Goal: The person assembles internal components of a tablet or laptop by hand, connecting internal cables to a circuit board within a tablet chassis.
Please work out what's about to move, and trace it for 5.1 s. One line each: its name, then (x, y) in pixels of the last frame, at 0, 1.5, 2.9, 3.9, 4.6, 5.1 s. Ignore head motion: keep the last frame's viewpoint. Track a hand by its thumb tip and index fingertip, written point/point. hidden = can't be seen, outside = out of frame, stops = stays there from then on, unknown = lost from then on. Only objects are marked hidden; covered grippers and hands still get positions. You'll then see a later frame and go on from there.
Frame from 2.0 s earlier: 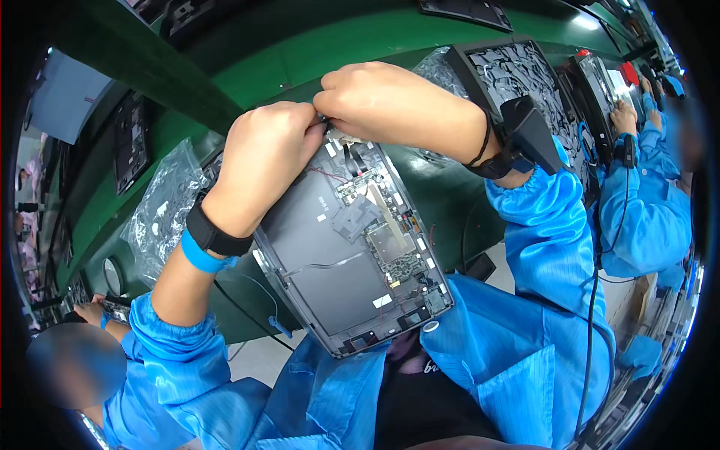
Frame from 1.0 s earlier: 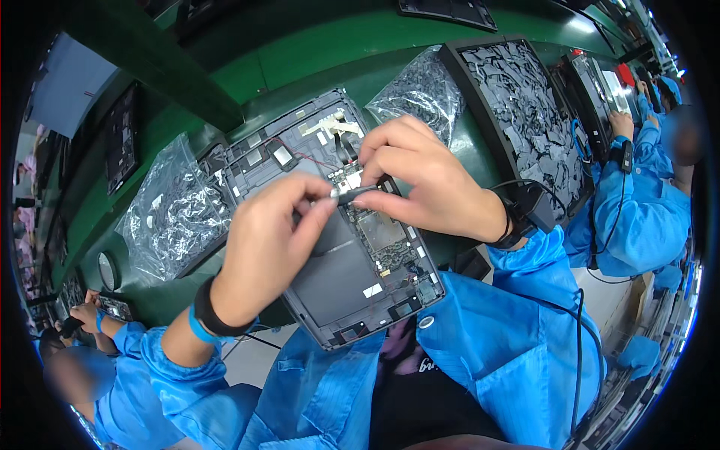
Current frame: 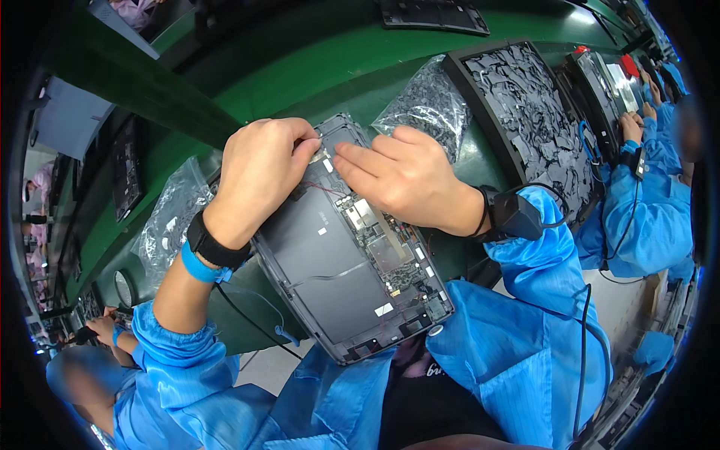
open grey tablet chassis: (347, 242) (338, 256) (250, 71) stops
left hand: (309, 146)/(307, 138) (297, 303)/(272, 268) (116, 230)/(108, 223) (30, 142)/(30, 157) (218, 92)/(227, 73) (182, 192)/(191, 177)
right hand: (366, 179)/(347, 160) (414, 260)/(402, 212) (261, 47)/(268, 45) (163, 293)/(157, 288) (174, 370)/(155, 343) outside

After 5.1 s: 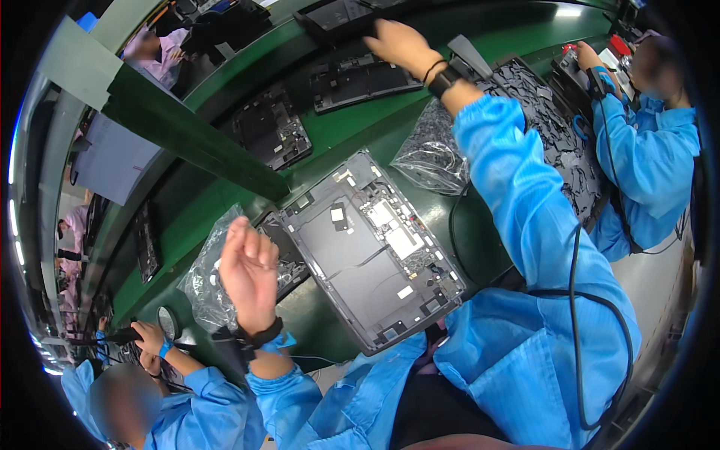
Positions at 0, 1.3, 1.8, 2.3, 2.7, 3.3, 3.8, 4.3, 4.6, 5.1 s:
open grey tablet chassis: (363, 82) (336, 75) (363, 230) (372, 262) stops
grey plastic cover plate: hidden hidden (343, 128) (361, 184) (374, 224) (369, 241) stops
left hand: (234, 230)/(241, 218) (277, 174)/(293, 163) (316, 266)/(312, 233) (309, 303)/(309, 288) (273, 244)/(270, 236) (267, 246)/(269, 228) (277, 240)/(275, 228) (279, 242)/(276, 227) (276, 243)/(274, 231) (263, 242)/(262, 235)
right hand: (360, 46)/(368, 42) (360, 53)/(362, 60) (501, 181)/(473, 162) (388, 194)/(368, 179) (415, 233)/(392, 220) (420, 173)/(419, 170) (415, 171)/(415, 167) (375, 163)/(374, 158) (379, 169)/(371, 155) (375, 169)/(375, 158)

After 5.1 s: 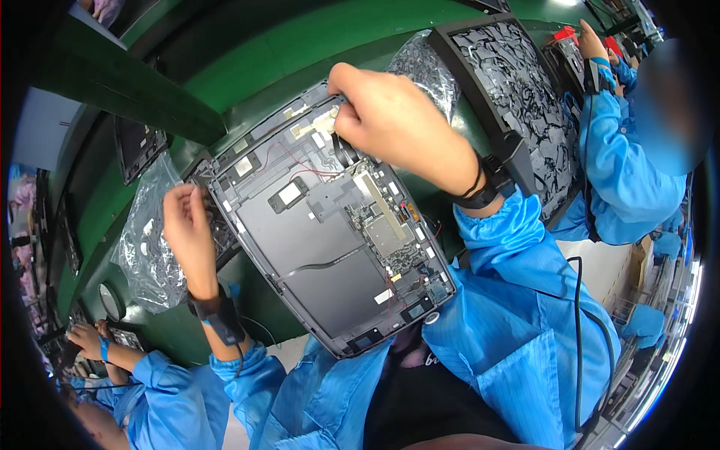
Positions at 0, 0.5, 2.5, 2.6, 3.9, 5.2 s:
grey plastic cover plate: (331, 199) (331, 199) (331, 199) (331, 199) (329, 153) (332, 109)
left hand: (196, 196)/(194, 187) (271, 208)/(275, 183) (298, 123)/(292, 121) (300, 123)/(293, 122) (317, 136)/(320, 131) (295, 118)/(307, 100)
right hand: (346, 106)/(347, 92) (342, 109)/(342, 99) (331, 110)/(329, 103) (331, 112)/(329, 103) (378, 169)/(361, 160) (368, 147)/(352, 123)

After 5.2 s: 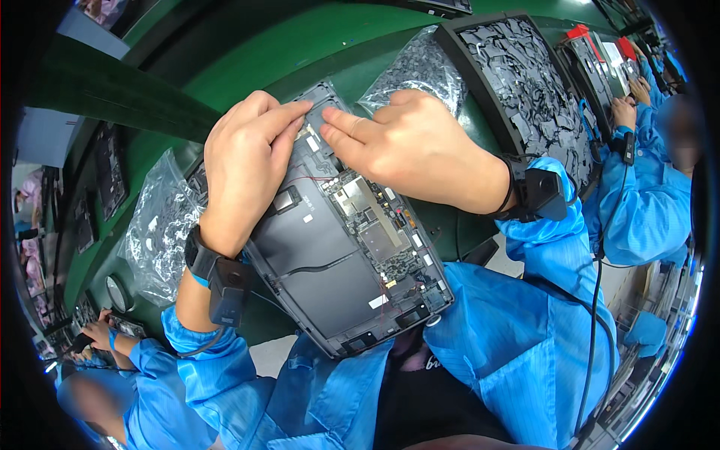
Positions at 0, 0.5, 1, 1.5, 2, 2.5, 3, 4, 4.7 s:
open grey tablet chassis: (340, 231) (340, 231) (325, 230) (313, 237) (276, 93) (211, 55) (191, 58) stops
open grey tablet chassis: (436, 6) (436, 6) (436, 6) (436, 6) (436, 6) (436, 6) outside (334, 216) (309, 253)
grey plastic cover plate: (325, 116) (327, 134) (327, 134) (327, 134) hidden hidden hidden hidden hidden
left hand: (291, 121)/(303, 103) (274, 147)/(281, 109) (290, 300)/(263, 261) (306, 318)/(264, 266) (251, 268)/(215, 217) (249, 276)/(224, 249) (221, 247)/(196, 217) (258, 230)/(264, 196) (246, 260)/(245, 258)
right hand: (366, 152)/(350, 128) (357, 157)/(342, 119) (403, 241)/(397, 178) (416, 243)/(411, 178) (389, 24)/(360, 13) (237, 18)/(243, 16) outside (515, 179)/(502, 135) (349, 134)/(341, 122)

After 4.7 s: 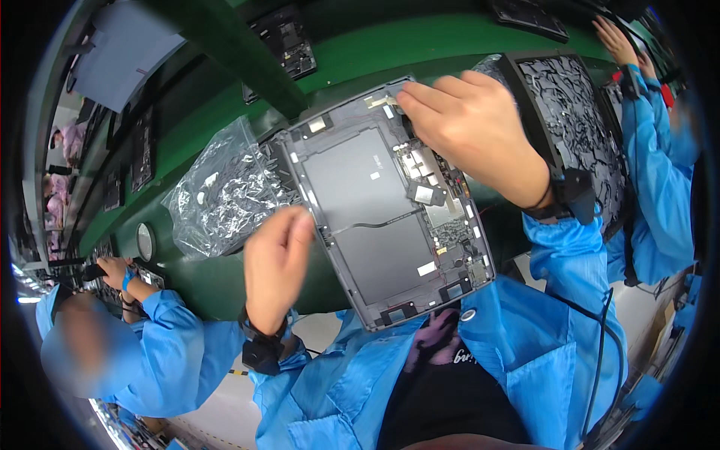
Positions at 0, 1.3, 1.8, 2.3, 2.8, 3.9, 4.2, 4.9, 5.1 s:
small grey button strip: hidden (337, 186) (369, 174) (373, 170) (374, 173) (372, 166) stops
left hand: (306, 221)/(303, 221) (318, 189)/(317, 166) (353, 180)/(353, 166) (359, 184)/(362, 163) (359, 185)/(362, 165) (363, 177)/(366, 157) (362, 177)/(364, 158) unknown
right hand: (429, 121)/(424, 110) (447, 122)/(445, 116) (435, 80)/(429, 72) (408, 87)/(414, 76) (418, 89)/(410, 72) (420, 82)/(412, 70) (418, 81)/(411, 75) (416, 73)/(418, 68) (417, 79)/(418, 71)

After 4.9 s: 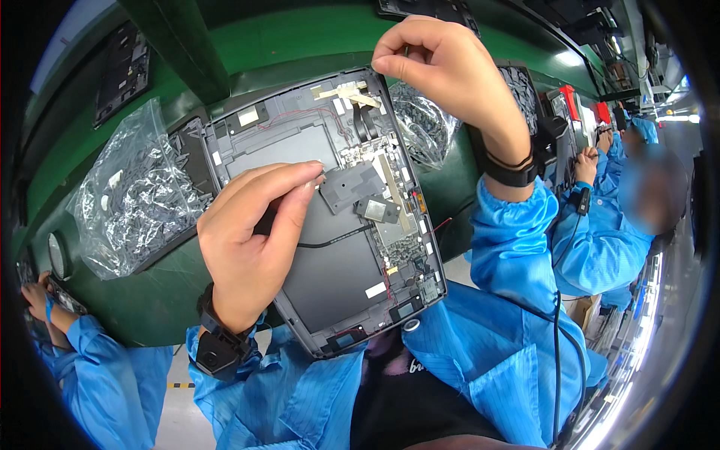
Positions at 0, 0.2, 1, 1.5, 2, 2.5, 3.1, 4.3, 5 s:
small grey button strip: (318, 174) (318, 174) (314, 175) (311, 118) hidden hidden hidden (330, 55) (332, 78)
right hand: (379, 65)/(380, 59) (375, 71)/(378, 63) (373, 80)/(383, 72) (342, 135)/(340, 101) (383, 48)/(372, 34) (353, 82)/(355, 70) (320, 102)/(326, 86) (352, 64)/(363, 53) (358, 86)/(361, 78)

